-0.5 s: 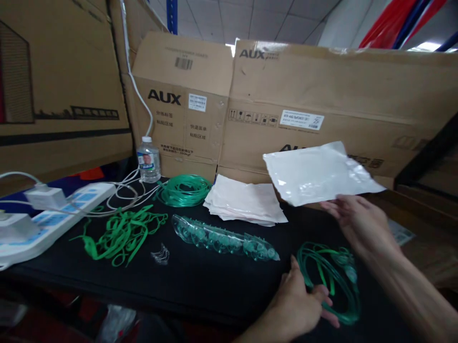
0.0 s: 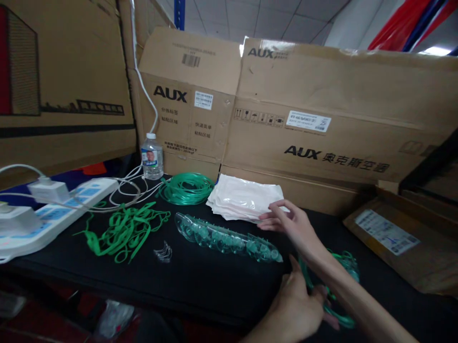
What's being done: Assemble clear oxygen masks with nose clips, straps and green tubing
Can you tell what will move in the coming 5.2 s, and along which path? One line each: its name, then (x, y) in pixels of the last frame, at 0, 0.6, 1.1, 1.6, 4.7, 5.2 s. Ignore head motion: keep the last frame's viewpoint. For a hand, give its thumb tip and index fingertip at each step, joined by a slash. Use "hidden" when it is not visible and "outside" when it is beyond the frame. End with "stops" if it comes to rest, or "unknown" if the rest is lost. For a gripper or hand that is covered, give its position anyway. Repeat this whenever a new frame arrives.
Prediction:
coil of green tubing: (327, 288) (323, 290) (322, 278) (336, 284) (194, 139) (196, 179)
clear oxygen mask: (347, 263) (346, 261) (342, 262) (371, 286) hidden hidden
green elastic strap: (327, 281) (325, 286) (321, 263) (324, 272) hidden hidden
right hand: (267, 202)/(268, 208) (239, 194)/(243, 184) (387, 308)/(353, 282) (397, 314)/(366, 299) unknown

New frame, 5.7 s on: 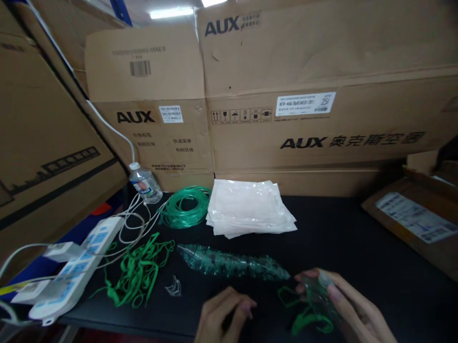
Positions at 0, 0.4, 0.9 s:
left hand: (246, 304)/(255, 310) (210, 274)/(204, 254) (210, 265)/(209, 245)

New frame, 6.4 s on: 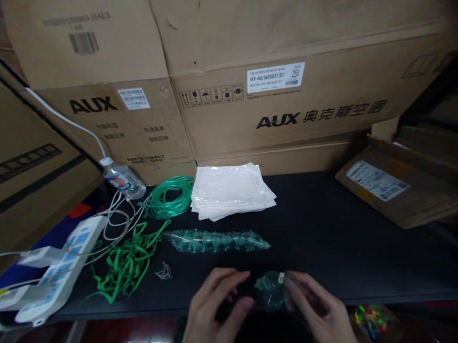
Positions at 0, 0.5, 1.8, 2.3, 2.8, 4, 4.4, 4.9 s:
clear oxygen mask: (272, 290) (267, 293) (267, 281) (262, 283) (263, 285) (264, 284) (264, 282) (258, 279)
metal nose clip: (281, 278) (272, 292) (254, 280) (250, 279) (250, 281) (251, 272) stops
left hand: (244, 303)/(245, 275) (265, 307)/(268, 273) (250, 281)/(258, 287) (245, 278)/(253, 279) (248, 282)/(254, 285) (248, 282)/(250, 279) (249, 277)/(253, 277) (244, 275)/(248, 280)
right hand: (285, 285)/(279, 283) (287, 305)/(277, 295) (266, 286)/(262, 271) (258, 288)/(252, 274) (257, 290)/(253, 279) (256, 282)/(251, 278) (259, 281)/(251, 270) (258, 281)/(248, 265)

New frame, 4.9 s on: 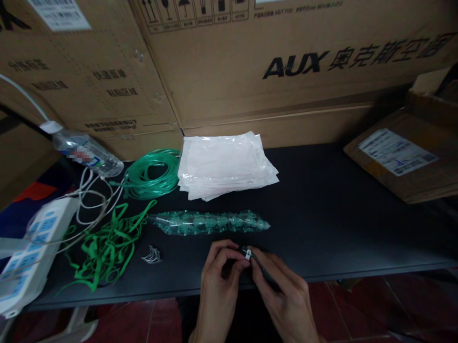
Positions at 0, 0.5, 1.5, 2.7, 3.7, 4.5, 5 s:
clear oxygen mask: (256, 263) (255, 262) (268, 266) (256, 255) (245, 249) (241, 247) (239, 248)
metal nose clip: (248, 253) (248, 253) (247, 251) (228, 256) (231, 268) (190, 264) (171, 267)
left hand: (241, 258)/(245, 264) (241, 255)/(246, 262) (246, 256)/(247, 262) (226, 257)/(227, 260) (227, 272)/(230, 274) (191, 268)/(189, 255) (168, 274)/(167, 271)
right hand: (256, 266)/(246, 251) (259, 267)/(247, 251) (254, 268)/(249, 243) (257, 264)/(252, 241) (240, 277)/(230, 267) (235, 280)/(225, 276) (245, 278)/(233, 275)

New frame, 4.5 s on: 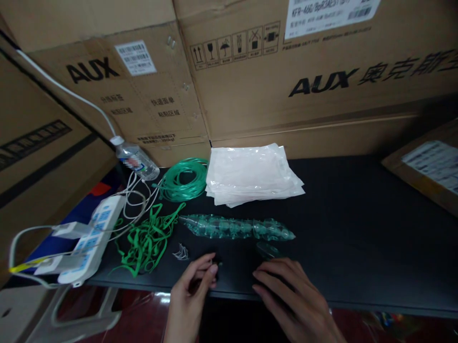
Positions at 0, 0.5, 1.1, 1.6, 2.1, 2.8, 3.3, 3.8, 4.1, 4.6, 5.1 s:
clear oxygen mask: (268, 252) (267, 253) (270, 255) (277, 258) (277, 271) (298, 252) (310, 236) (307, 237) (297, 239) (290, 233) (288, 232)
metal nose clip: (216, 264) (198, 264) (190, 262) (184, 252) stops
left hand: (218, 267)/(214, 256) (197, 270)/(194, 268) (192, 269)/(177, 256) (191, 259)/(179, 246) (269, 263)/(267, 270) (306, 252)/(308, 251) (313, 237)/(304, 229) (287, 241)/(295, 231) (276, 241)/(282, 227) (270, 238)/(275, 224) (271, 238)/(281, 221)
right hand: (262, 284)/(252, 278) (273, 283)/(261, 278) (296, 277)/(283, 269) (314, 282)/(297, 267) (295, 276)/(286, 267) (307, 269)/(303, 244) (329, 243)/(312, 221) (327, 238)/(310, 228) (319, 240)/(303, 232) (308, 233)/(293, 226) (290, 231)/(285, 225)

